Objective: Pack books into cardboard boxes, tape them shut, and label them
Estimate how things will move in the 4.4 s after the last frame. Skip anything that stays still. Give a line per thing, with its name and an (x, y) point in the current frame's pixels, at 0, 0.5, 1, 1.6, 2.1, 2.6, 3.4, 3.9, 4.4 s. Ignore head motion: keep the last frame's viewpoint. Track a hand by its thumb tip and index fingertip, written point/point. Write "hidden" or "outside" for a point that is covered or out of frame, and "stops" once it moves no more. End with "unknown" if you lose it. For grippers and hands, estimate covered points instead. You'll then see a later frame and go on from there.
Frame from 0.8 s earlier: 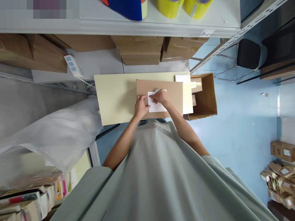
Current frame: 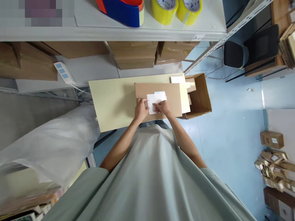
taped cardboard box with white labels: (158, 102) (158, 102) (156, 101) (184, 106) (185, 112) (214, 115) (205, 101) (198, 94) (198, 94)
left hand: (148, 108)/(148, 102) (147, 108)/(146, 103) (132, 114)/(135, 114) (168, 111)/(159, 109) (173, 119)/(167, 119) (206, 125)/(203, 122) (198, 107)/(196, 106) (199, 102)/(196, 99) (201, 111)/(199, 110)
right hand: (151, 103)/(156, 109) (166, 98)/(168, 104) (182, 107)/(177, 107) (212, 101)/(203, 95) (212, 109)/(204, 105) (237, 109)/(236, 115) (226, 96)/(224, 101) (216, 97)/(211, 100) (218, 97)/(211, 99)

